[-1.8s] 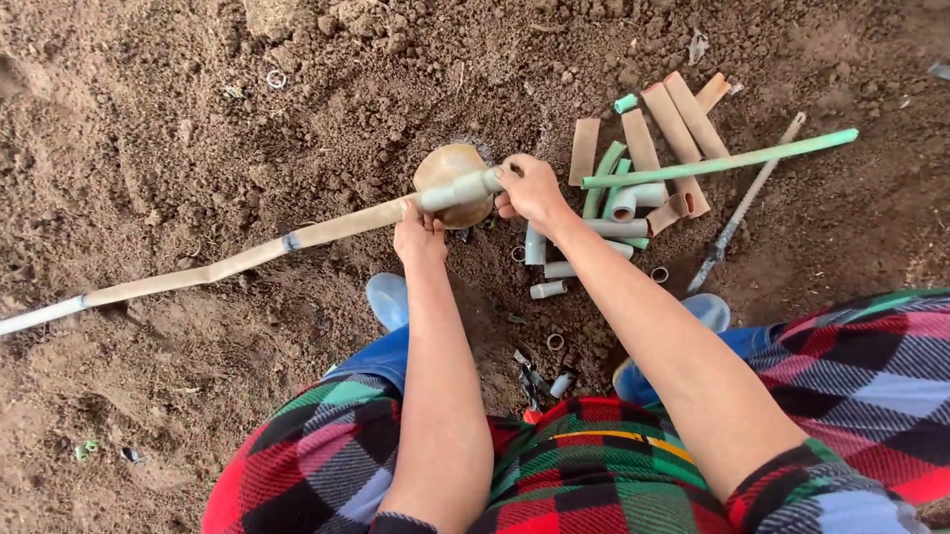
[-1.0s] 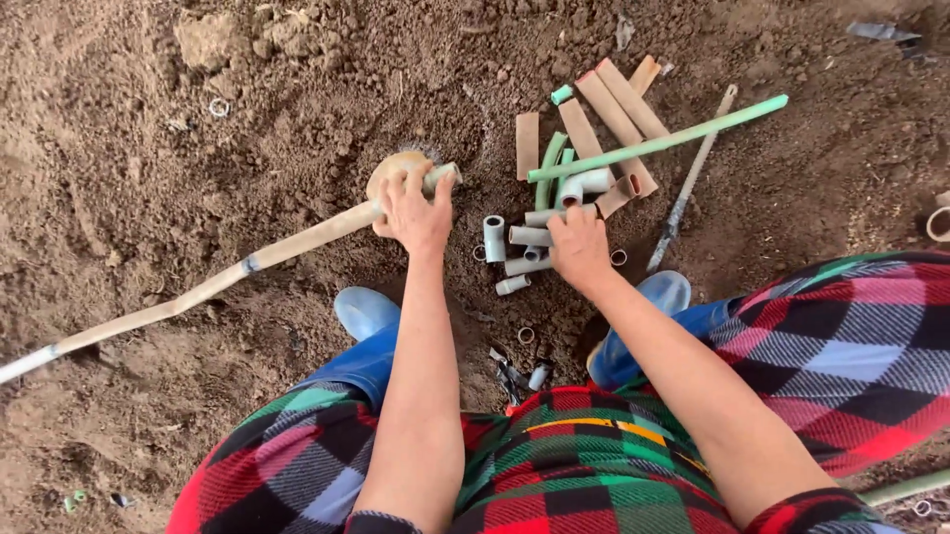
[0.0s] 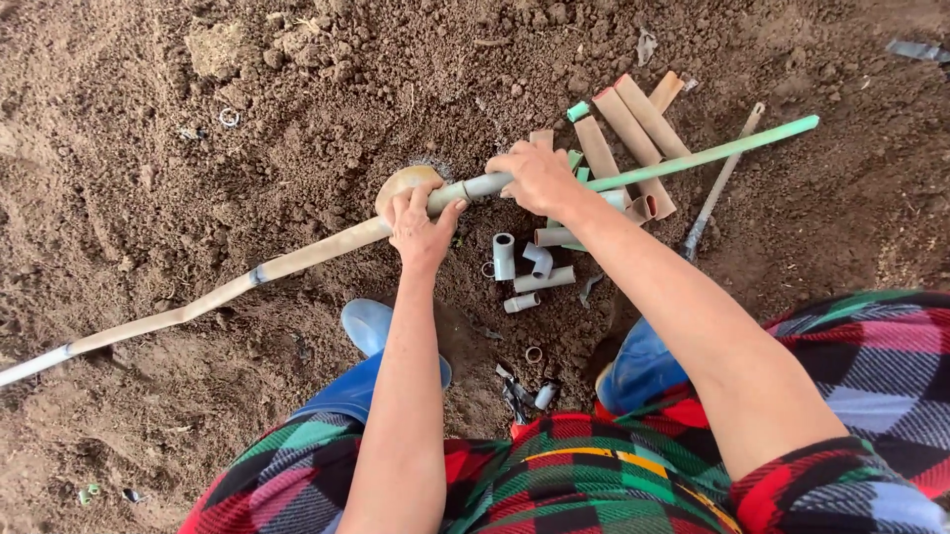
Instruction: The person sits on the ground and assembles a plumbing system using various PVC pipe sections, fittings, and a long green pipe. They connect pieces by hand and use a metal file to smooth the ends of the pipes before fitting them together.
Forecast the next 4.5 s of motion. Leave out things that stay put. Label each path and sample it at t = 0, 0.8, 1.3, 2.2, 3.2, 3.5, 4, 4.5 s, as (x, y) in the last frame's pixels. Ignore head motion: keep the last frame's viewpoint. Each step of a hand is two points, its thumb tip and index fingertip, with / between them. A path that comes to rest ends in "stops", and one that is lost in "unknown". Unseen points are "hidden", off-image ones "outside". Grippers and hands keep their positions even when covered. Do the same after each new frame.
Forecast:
light gray straight PVC pipe section: (503, 181) (510, 174) (590, 171) stops
large pale PVC elbow fitting: (503, 257) (503, 257) (503, 257) (495, 182) (484, 175) (485, 178) (489, 191) (565, 129)
right hand: (501, 188)/(489, 176) (506, 179)/(502, 168) (510, 208)/(517, 217) (499, 186)/(519, 161) (486, 186)/(490, 152) (484, 185)/(487, 159) (488, 168)/(502, 175) (578, 149)/(594, 135)

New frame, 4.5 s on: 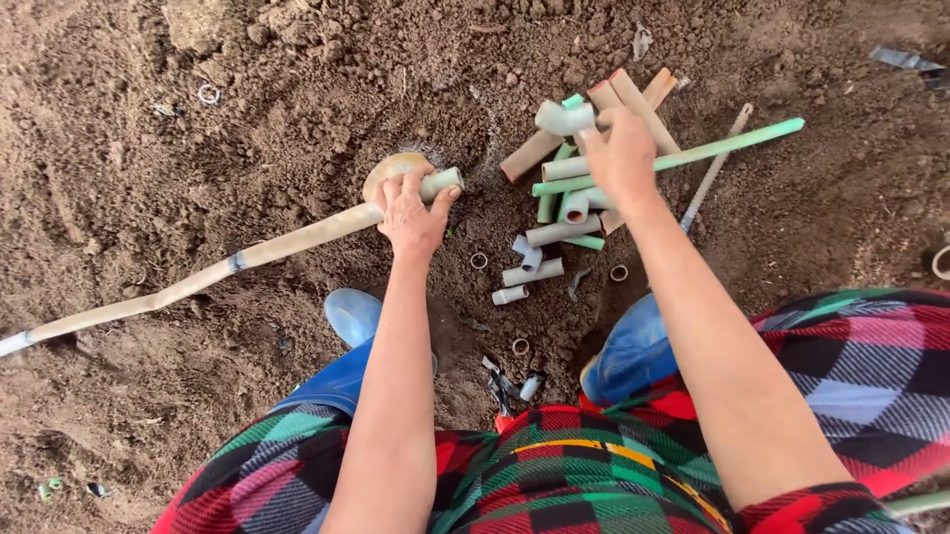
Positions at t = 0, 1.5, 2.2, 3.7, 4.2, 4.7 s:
long beige pipe with adapter end: (237, 263) (229, 258) (232, 258) (273, 275) stops
large pale PVC elbow fitting: (563, 119) (551, 99) stops
gray straight PVC pipe section: (563, 230) (491, 157) (489, 155) (526, 136) stops
right hand: (577, 138)/(592, 125) (491, 152)/(526, 148) (488, 149)/(523, 145) (621, 202)/(629, 195) (529, 247)/(524, 236) (519, 256)/(521, 239)

